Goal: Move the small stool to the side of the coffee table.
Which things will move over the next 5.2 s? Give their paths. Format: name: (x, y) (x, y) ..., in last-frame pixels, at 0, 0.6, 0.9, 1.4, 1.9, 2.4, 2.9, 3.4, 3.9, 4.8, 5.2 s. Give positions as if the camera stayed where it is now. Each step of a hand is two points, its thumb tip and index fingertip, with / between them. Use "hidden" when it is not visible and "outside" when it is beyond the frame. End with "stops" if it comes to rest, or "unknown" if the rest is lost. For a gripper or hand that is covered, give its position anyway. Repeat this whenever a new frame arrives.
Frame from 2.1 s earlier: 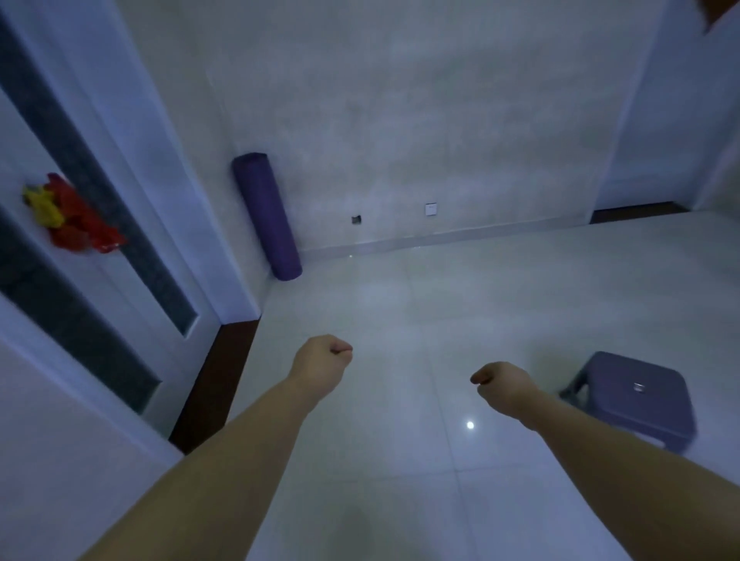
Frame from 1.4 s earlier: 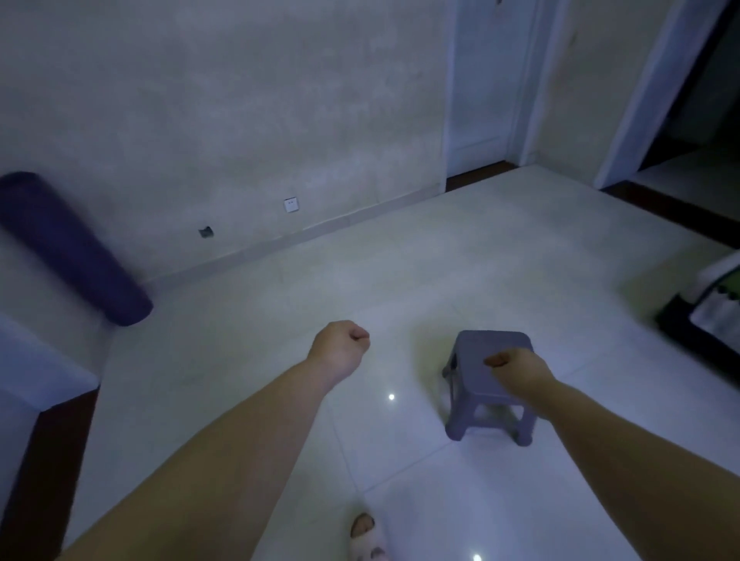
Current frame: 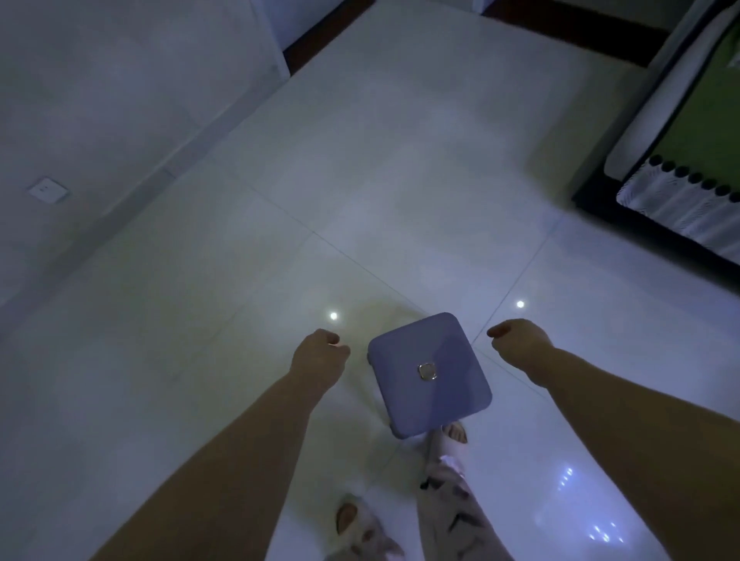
small purple plastic stool: (428, 374) (428, 376) (430, 383) (424, 374) (425, 344) (460, 330) (545, 419) outside outside hidden hidden
left hand: (345, 348)/(336, 339) (380, 358)/(366, 365) (383, 356)/(382, 374) (375, 340)/(376, 359) (368, 291)/(362, 314) (394, 252)/(395, 281) (518, 308)/(503, 319) outside unknown
right hand: (501, 340)/(489, 333) (470, 335)/(468, 346) (464, 331)/(465, 348) (465, 325)/(470, 349) (494, 299)/(491, 330) (586, 328)/(562, 355) outside/(681, 560) outside unknown

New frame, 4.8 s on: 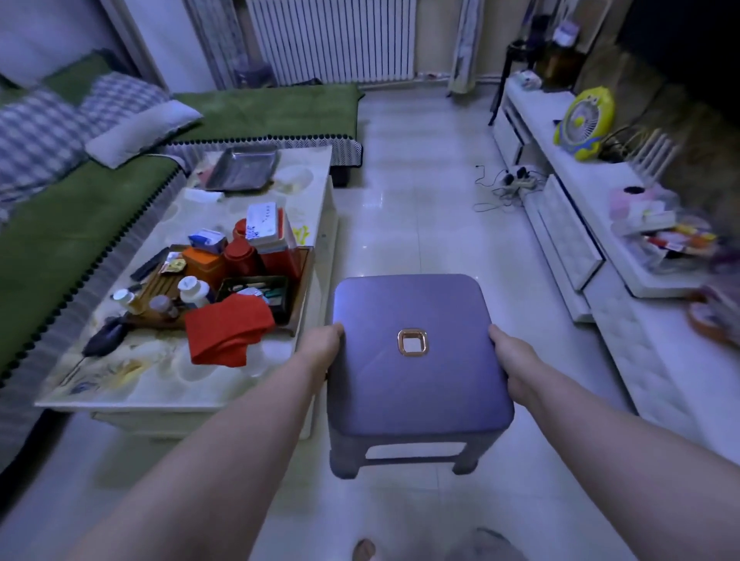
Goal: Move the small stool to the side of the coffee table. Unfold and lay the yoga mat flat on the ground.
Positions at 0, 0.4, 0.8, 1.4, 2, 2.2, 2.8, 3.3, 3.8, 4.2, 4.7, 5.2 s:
small purple plastic stool: (414, 361) (410, 307) (403, 293) (398, 322) (396, 320) (394, 319) (394, 319) (394, 319) (394, 319) hidden hidden hidden
left hand: (341, 325)/(342, 332) (360, 258)/(360, 266) (363, 248)/(364, 255) (368, 284)/(371, 287) (372, 276)/(363, 284) (367, 262)/(370, 265) (375, 220)/(378, 227) (426, 181)/(426, 191) (538, 192)/(534, 207) (714, 268)/(699, 288) outside unknown
right hand: (484, 326)/(472, 342) (462, 256)/(455, 270) (444, 236)/(436, 248) (426, 280)/(419, 288) (426, 287)/(425, 282) (422, 271)/(421, 272) (426, 238)/(424, 238) (465, 215)/(463, 212) (565, 272)/(566, 265) (679, 429)/(689, 424) outside unknown

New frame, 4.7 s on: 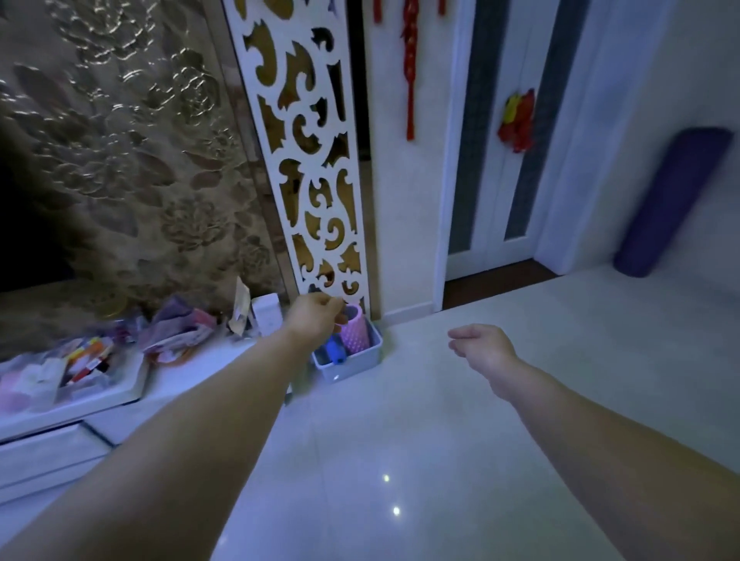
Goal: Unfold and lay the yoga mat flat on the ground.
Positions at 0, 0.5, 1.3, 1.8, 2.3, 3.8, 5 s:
purple yoga mat: (671, 202) (671, 202) (671, 202) (671, 202) (671, 202) (676, 184) (691, 216)
left hand: (336, 299)/(345, 313) (513, 247)/(516, 261) (556, 192)/(557, 200) (629, 171)/(628, 180) (643, 146)/(646, 148) (709, 119)/(697, 120) (724, 137)/(721, 134)
right hand: (451, 344)/(445, 334) (643, 305)/(635, 295) (622, 230)/(616, 228) (701, 183)/(693, 192) (707, 153)/(699, 160) outside outside

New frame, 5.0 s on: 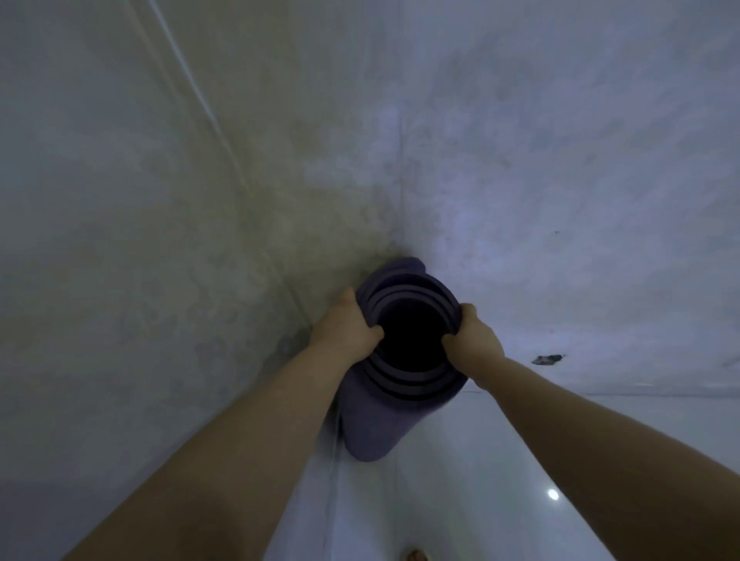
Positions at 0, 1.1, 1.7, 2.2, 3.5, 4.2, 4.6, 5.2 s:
purple yoga mat: (397, 364) outside outside hidden outside outside stops
left hand: (383, 328)/(358, 296) outside unknown

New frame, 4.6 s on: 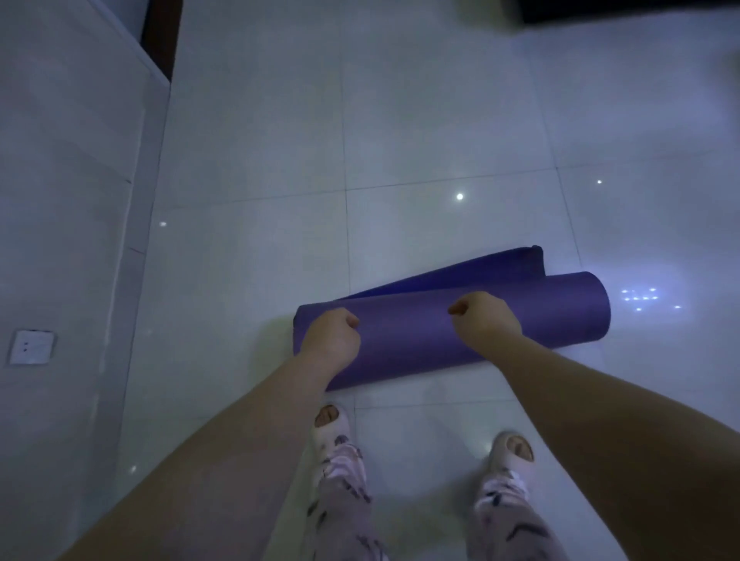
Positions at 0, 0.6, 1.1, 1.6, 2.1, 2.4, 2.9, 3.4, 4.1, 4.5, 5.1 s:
purple yoga mat: (451, 324) (451, 324) (442, 323) (433, 324) (428, 327) (434, 298) (439, 299) (432, 309) (436, 278) (432, 289) (432, 298)
left hand: (347, 328)/(354, 321) (427, 371)/(421, 346) (403, 352)/(400, 313) (406, 355)/(401, 306) (404, 361)/(406, 324) (399, 323)/(408, 291) (427, 338)/(409, 299) (410, 349)/(423, 326) (410, 317)/(403, 280) (413, 330)/(404, 315) (414, 358)/(417, 308)
right hand: (461, 311)/(448, 305) (505, 353)/(492, 343) (448, 345)/(443, 294) (446, 343)/(440, 293) (455, 364)/(426, 334) (441, 321)/(424, 305) (447, 323)/(457, 276) (474, 360)/(452, 316) (440, 301)/(445, 280) (435, 308)/(447, 281) (451, 364)/(445, 318)

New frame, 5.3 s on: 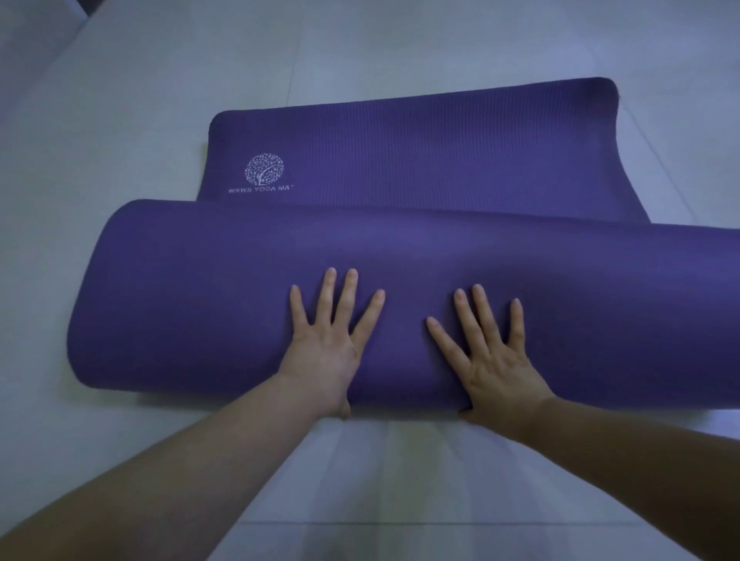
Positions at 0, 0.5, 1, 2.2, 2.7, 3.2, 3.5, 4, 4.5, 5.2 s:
purple yoga mat: (410, 260) (399, 215) (399, 190) (388, 248) (391, 221) (389, 190) (389, 213) (388, 235) (389, 246) (382, 185)
left hand: (358, 404)/(372, 284) (352, 333)/(367, 233) (344, 311)/(365, 215) (361, 408)/(369, 293) (354, 360)/(373, 263) (346, 333)/(366, 245) (345, 349)/(361, 295) (394, 401)/(401, 272) (371, 384)/(406, 323) (359, 330)/(386, 253)
right hand: (474, 424)/(436, 311) (453, 322)/(422, 259) (403, 281)/(411, 230) (463, 420)/(446, 314) (451, 365)/(437, 279) (410, 299)/(416, 246) (417, 255)/(434, 198) (429, 364)/(447, 294) (485, 422)/(448, 330) (426, 270)/(427, 243)

